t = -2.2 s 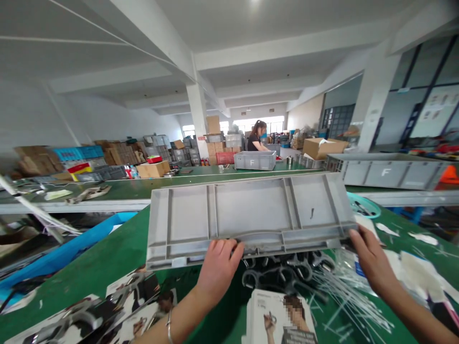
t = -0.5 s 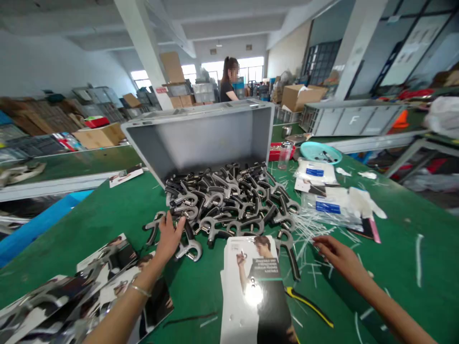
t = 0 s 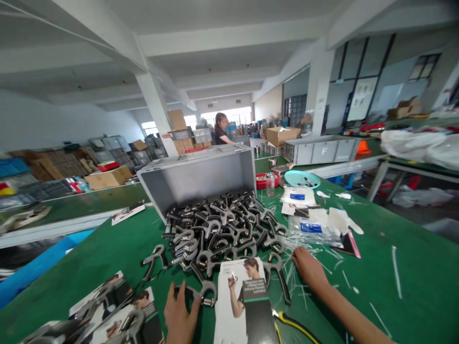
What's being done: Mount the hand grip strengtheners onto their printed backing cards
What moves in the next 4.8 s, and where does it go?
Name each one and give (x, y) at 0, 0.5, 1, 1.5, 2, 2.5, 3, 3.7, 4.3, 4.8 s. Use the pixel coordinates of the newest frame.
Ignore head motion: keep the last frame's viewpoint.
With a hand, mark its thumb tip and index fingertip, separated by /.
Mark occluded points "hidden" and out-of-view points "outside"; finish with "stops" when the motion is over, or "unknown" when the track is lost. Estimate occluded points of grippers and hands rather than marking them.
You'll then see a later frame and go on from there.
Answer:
printed backing card: (242, 301) (242, 301) (244, 299) (246, 313) (238, 313) (238, 313) (238, 315) outside outside outside
white zip tie: hidden hidden hidden (296, 259) outside outside (254, 324) (245, 325) (199, 330) (205, 327)
left hand: (194, 294)/(185, 282) (219, 307)/(213, 291) (236, 308)/(227, 286) (234, 311)/(225, 288) outside/(254, 342) outside (215, 333)/(208, 314) outside outside outside/(192, 343)
right hand: (295, 257)/(293, 259) (293, 256)/(292, 257) (302, 250)/(301, 254) (292, 257)/(293, 266) outside (246, 341)/(244, 342) (244, 331)/outside (243, 316)/(246, 316) (201, 326)/(203, 333) (199, 337)/(200, 340)

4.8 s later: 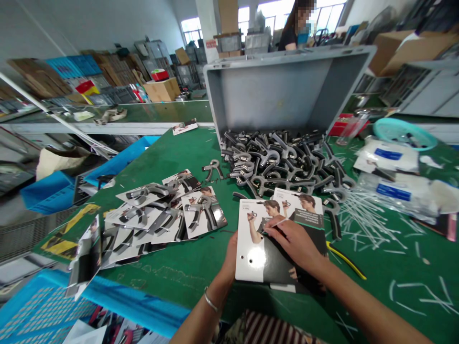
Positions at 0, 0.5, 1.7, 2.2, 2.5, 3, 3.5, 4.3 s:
printed backing card: (264, 241) (264, 243) (270, 241) (263, 233) (267, 236) (267, 241) (276, 226) (293, 255)
right hand: (268, 228)/(266, 230) (267, 230)/(264, 234) (277, 232)/(269, 234) (277, 236)/(269, 232) (280, 232)/(279, 235) (360, 240)/(355, 239) (390, 224)/(388, 226) (309, 237)/(305, 235)

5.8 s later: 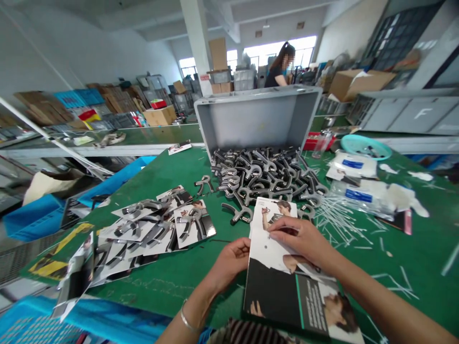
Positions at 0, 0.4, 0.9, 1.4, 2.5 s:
printed backing card: (296, 291) (293, 299) (294, 312) (301, 330) (293, 288)
white zip tie: (271, 232) (275, 235) (267, 254) (268, 278) (265, 247)
left hand: (260, 258)/(257, 254) (252, 285)/(258, 285) (260, 270)/(269, 269) (264, 282)/(274, 280) (255, 245)/(254, 238)
right hand: (273, 235)/(271, 236) (271, 244)/(268, 242) (272, 253)/(269, 251) (274, 273)/(268, 275) (273, 247)/(271, 251)

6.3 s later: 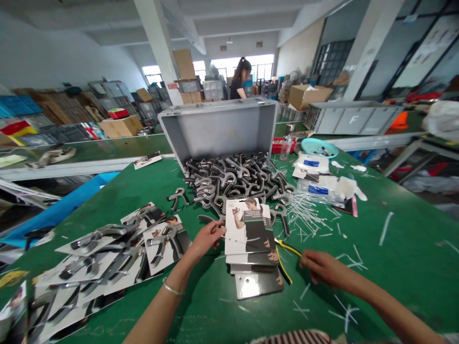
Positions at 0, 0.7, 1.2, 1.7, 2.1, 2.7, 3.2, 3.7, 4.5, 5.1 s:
gray and black hand grip: (280, 216) (289, 208) (247, 223) (248, 230) (247, 229) (247, 229) (248, 220) (243, 224) (244, 225) (248, 222)
left hand: (226, 227)/(226, 226) (214, 220)/(215, 219) (233, 221)/(235, 219) (247, 217)/(249, 218) (247, 220)/(251, 218) (246, 221)/(252, 218) (253, 231)/(255, 235) (253, 243)/(254, 242) (230, 241)/(234, 241) (239, 237)/(241, 238)
right hand: (306, 263)/(308, 273) (294, 216)/(293, 213) (258, 230)/(257, 224) (248, 224)/(248, 227) (250, 220)/(249, 224) (248, 225)/(249, 229) (251, 220)/(248, 215) (250, 219)/(248, 217) (249, 240)/(251, 246) (247, 238)/(246, 237)

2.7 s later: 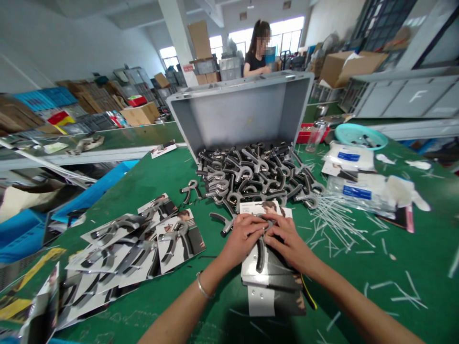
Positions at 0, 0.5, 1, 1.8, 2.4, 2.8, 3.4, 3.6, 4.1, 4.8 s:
gray and black hand grip: (264, 239) (266, 229) (260, 232) (260, 235) (266, 232) (265, 234) (266, 232) (266, 232) (264, 229) (268, 238)
yellow-handled cutting pliers: (308, 290) (308, 290) (308, 290) (308, 290) (308, 290) (308, 290) (308, 290) (308, 290) (308, 290) (306, 251)
left hand: (264, 231)/(271, 227) (273, 248)/(275, 251) (271, 261)/(273, 259) (243, 255)/(248, 255) (255, 253)/(257, 252) (256, 255)/(256, 252) (258, 260)/(260, 262) (258, 260)/(256, 265) (252, 260)/(254, 250) (258, 248)/(259, 249)
right hand: (266, 236)/(266, 241) (269, 230)/(265, 223) (268, 228)/(266, 226) (267, 257)/(268, 264) (264, 253)/(263, 252) (266, 255)/(269, 259) (262, 261)/(265, 258) (262, 258)/(261, 259) (262, 256)/(260, 260) (318, 271)/(302, 245)

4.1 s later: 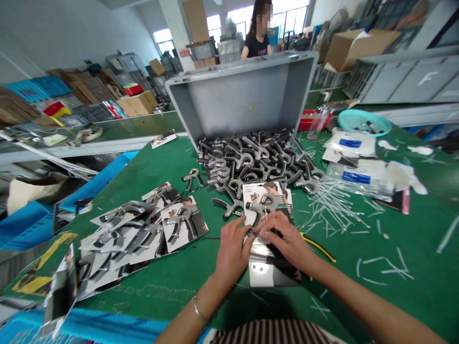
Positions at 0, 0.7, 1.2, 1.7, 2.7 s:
printed backing card: (265, 220) (268, 223) (266, 219) (269, 221) (266, 206)
yellow-handled cutting pliers: (313, 248) (303, 231) (320, 248) (296, 226) (296, 294)
left hand: (253, 238)/(254, 229) (258, 226)/(259, 227) (259, 226)/(257, 218) (259, 226)/(258, 218) (259, 216)/(257, 211)
right hand: (262, 232)/(260, 236) (314, 249)/(300, 226) (338, 260)/(312, 248) (305, 232)/(292, 206) (313, 297)/(291, 285)

